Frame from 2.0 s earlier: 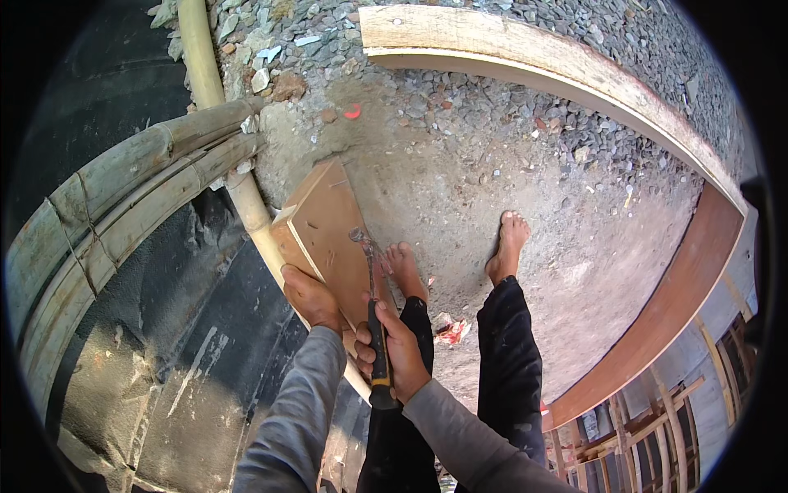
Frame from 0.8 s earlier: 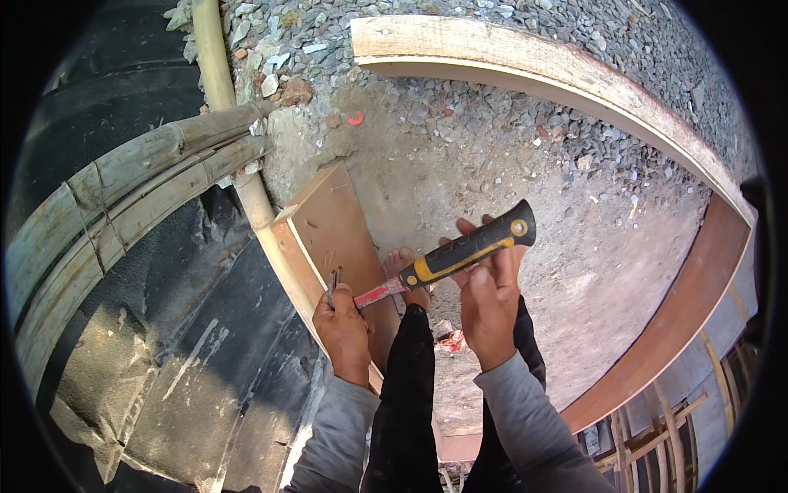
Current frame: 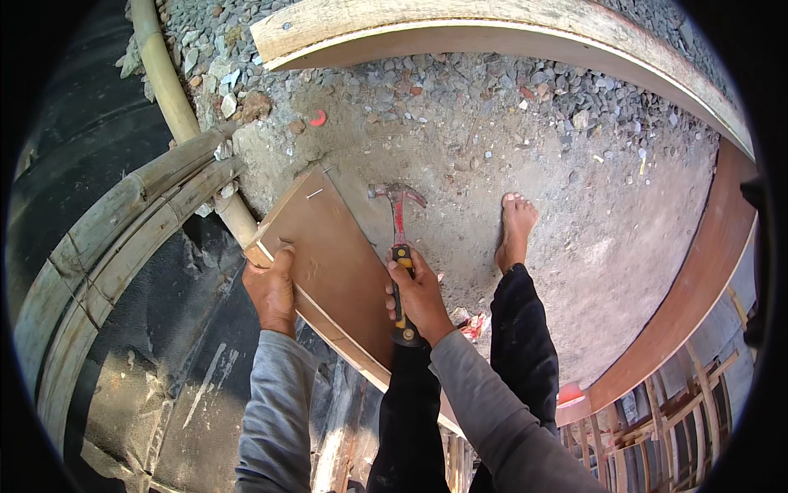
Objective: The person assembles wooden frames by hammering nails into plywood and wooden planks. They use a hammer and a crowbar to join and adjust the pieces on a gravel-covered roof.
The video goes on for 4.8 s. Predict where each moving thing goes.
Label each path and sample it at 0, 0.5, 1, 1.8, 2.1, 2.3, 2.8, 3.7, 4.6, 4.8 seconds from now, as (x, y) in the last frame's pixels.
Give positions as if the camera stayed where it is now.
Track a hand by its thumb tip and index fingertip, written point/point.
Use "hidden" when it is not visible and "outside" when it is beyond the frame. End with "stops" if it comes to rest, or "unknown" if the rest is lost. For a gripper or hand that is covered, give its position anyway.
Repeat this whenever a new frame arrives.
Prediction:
claw hammer with black and yellow grip: (401, 253) (440, 251) (409, 241) (435, 228) (418, 247) (479, 215) (418, 250) (500, 216) (531, 194) (412, 264)
plywood frame panel with wooden batten: (330, 271) (341, 285) (334, 305) (335, 302) (339, 304) (341, 300) (342, 300) (346, 300) stops
left hand: (287, 247)/(274, 236) (287, 290)/(272, 267) (281, 333)/(258, 308) (284, 346)/(257, 316) (286, 350)/(263, 319) (293, 347)/(266, 318) (290, 351)/(265, 321) (296, 352)/(265, 319) (299, 340)/(270, 310) (300, 340)/(271, 309)
right hand: (390, 264)/(391, 252) (433, 260)/(428, 250) (401, 254)/(403, 229) (418, 239)/(420, 224) (411, 274)/(411, 245) (464, 222)/(470, 216) (418, 274)/(411, 245) (477, 224)/(485, 224) (490, 209)/(500, 213) (416, 277)/(418, 262)

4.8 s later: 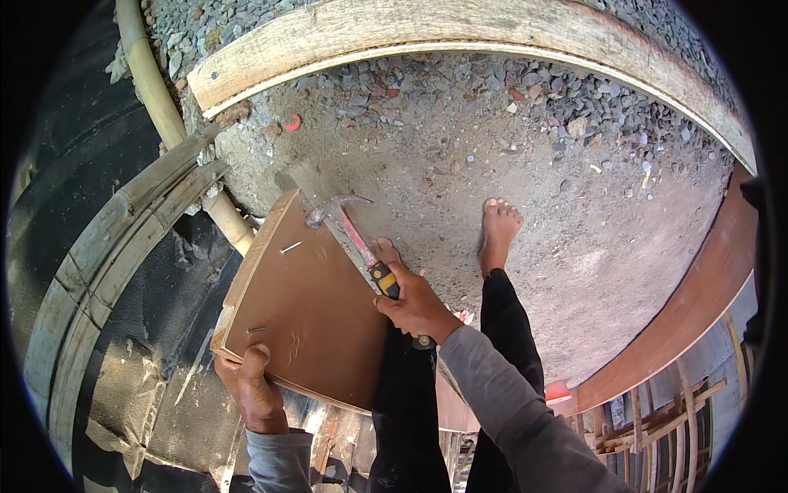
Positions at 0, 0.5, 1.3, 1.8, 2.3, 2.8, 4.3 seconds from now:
claw hammer with black and yellow grip: (378, 271) (421, 241) (390, 259) (458, 231) (524, 220) (486, 229) (426, 279)
left hand: (259, 346)/(242, 311) (261, 340)/(244, 308) (261, 343)/(246, 310) (262, 339)/(246, 306) (263, 337)/(249, 301) (262, 334)/(246, 303) (264, 326)/(251, 293)
right hand: (381, 284)/(385, 269) (398, 266)/(405, 256) (390, 276)/(394, 258) (432, 249)/(440, 248) (482, 222)/(488, 231) (439, 221)/(442, 228) (390, 315)/(399, 297)

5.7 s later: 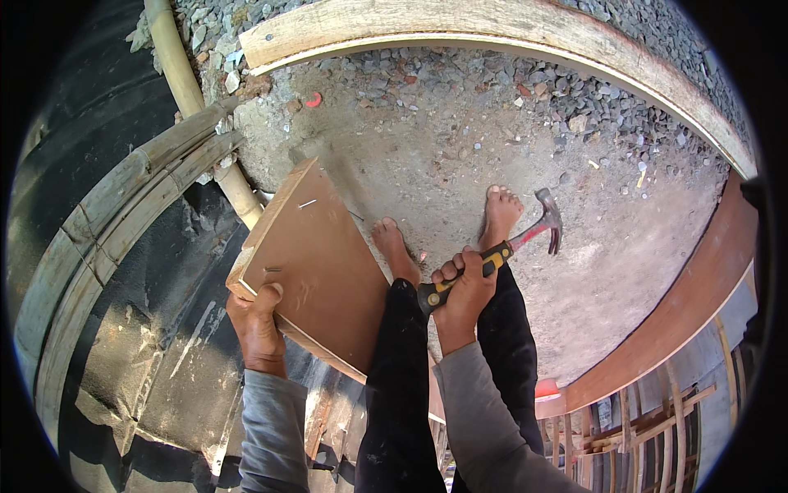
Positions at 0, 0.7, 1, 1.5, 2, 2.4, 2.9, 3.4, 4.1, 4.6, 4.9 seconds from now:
claw hammer with black and yellow grip: (499, 254) (423, 261) (355, 288) (377, 274) (394, 282) (429, 308) (389, 327) (357, 208) (308, 167) (369, 225) (345, 181)
plywood frame panel with wooden batten: (315, 269) (311, 274) (309, 273) (305, 278) (312, 268) (325, 252) (301, 234) (301, 234) (301, 224) (298, 222) (308, 229)
left hand: (274, 286)/(261, 256) (268, 291)/(255, 262) (268, 290)/(255, 261) (261, 292)/(248, 264) (266, 275)/(259, 249) (269, 227)/(265, 214) (318, 284)/(312, 260) (308, 261)/(311, 262) (310, 237)/(262, 230) stops
right hand: (461, 260)/(463, 266) (401, 284)/(408, 276) (357, 316)/(362, 297) (364, 304)/(373, 294) (375, 317)/(387, 298) (427, 338)/(434, 311) (439, 368)/(415, 320) (354, 175)/(363, 172) (289, 142)/(298, 132) (405, 198)/(405, 205) (321, 175)/(334, 173)

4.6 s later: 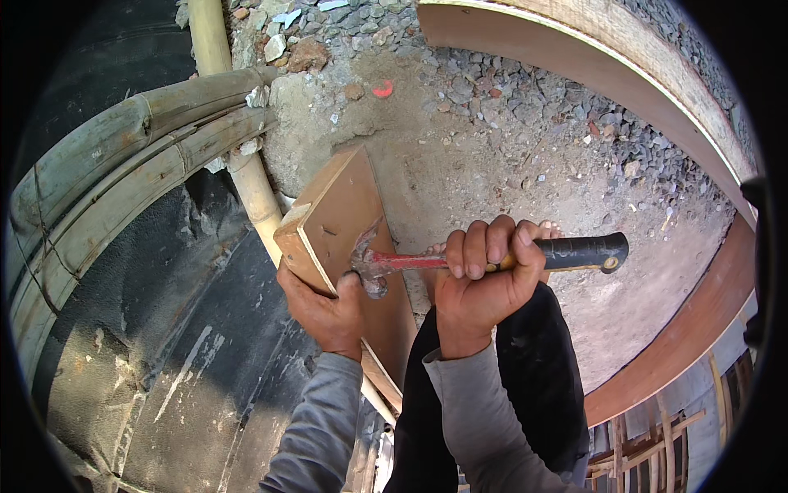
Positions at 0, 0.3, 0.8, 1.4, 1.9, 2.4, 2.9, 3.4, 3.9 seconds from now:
claw hammer with black and yellow grip: (474, 260) (444, 199) (413, 181) (400, 155) (422, 229) (435, 260) (404, 282) (428, 242) (412, 307)
plywood frame panel with wooden batten: (345, 240) (357, 251) (354, 250) (347, 245) (358, 259) (340, 265) stops
left hand: (352, 270)/(292, 248) (357, 267)/(293, 248) (362, 269)/(294, 249) (369, 271)/(297, 252) (342, 270)/(290, 250) (354, 258)/(402, 240) (393, 241)/(399, 241) (395, 210)/(404, 207) (396, 250)/(404, 252)
right hand: (529, 233)/(523, 242) (413, 184)/(429, 185) (361, 180)/(380, 186) (346, 156)/(369, 163) (363, 230)/(388, 220) (396, 257)/(397, 228) (487, 312)/(466, 273) (504, 298)/(474, 253) (439, 372)/(437, 299)

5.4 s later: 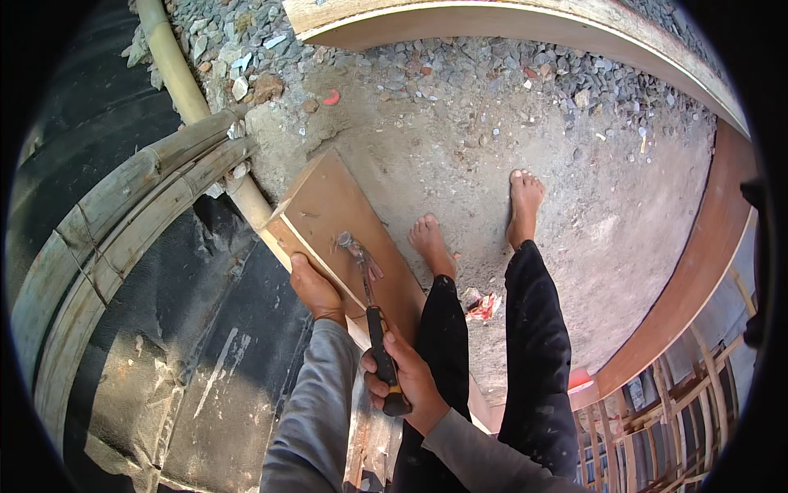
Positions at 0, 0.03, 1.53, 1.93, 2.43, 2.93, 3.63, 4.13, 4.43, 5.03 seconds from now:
claw hammer with black and yellow grip: (374, 319) (381, 321) (381, 320) (400, 295) (370, 283) (397, 274) (406, 261) (393, 269) (482, 251) (437, 261)
right hand: (381, 328)/(364, 332) (385, 325)/(369, 327) (385, 312)/(375, 313) (381, 318)/(397, 280) (383, 310)/(410, 263) (399, 310)/(411, 263) (423, 283)/(428, 259) (402, 297)/(410, 263) (467, 271)/(467, 266) (431, 288)/(433, 276)

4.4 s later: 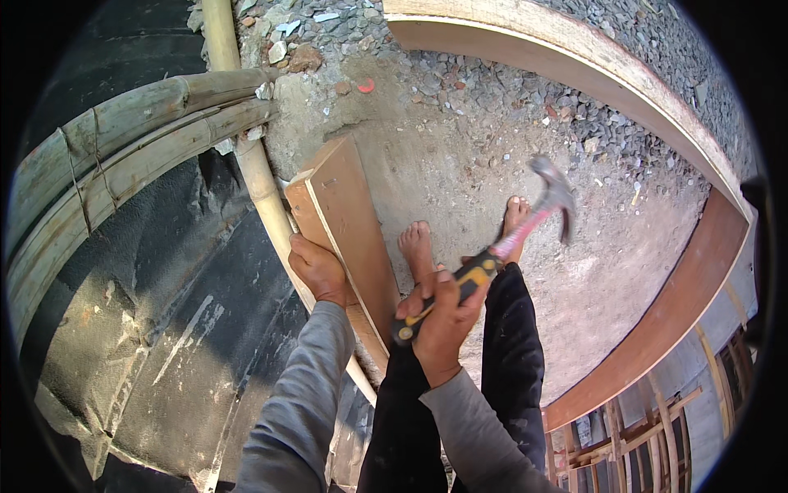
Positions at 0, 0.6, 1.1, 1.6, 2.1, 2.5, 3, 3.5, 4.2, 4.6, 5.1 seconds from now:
claw hammer with black and yellow grip: (486, 264) (439, 267) (532, 258) (522, 227) (399, 258) (490, 254) (388, 269) (383, 270) (582, 236) (518, 237) (539, 235)
right hand: (470, 280)/(469, 276) (429, 292)/(432, 281) (483, 272)/(484, 273) (460, 263)/(468, 246) (423, 276)/(426, 262) (451, 277)/(457, 274) (409, 293)/(416, 277) (420, 289)/(427, 267) (529, 247)/(530, 252) (475, 273)/(480, 270) (487, 267)/(495, 265)

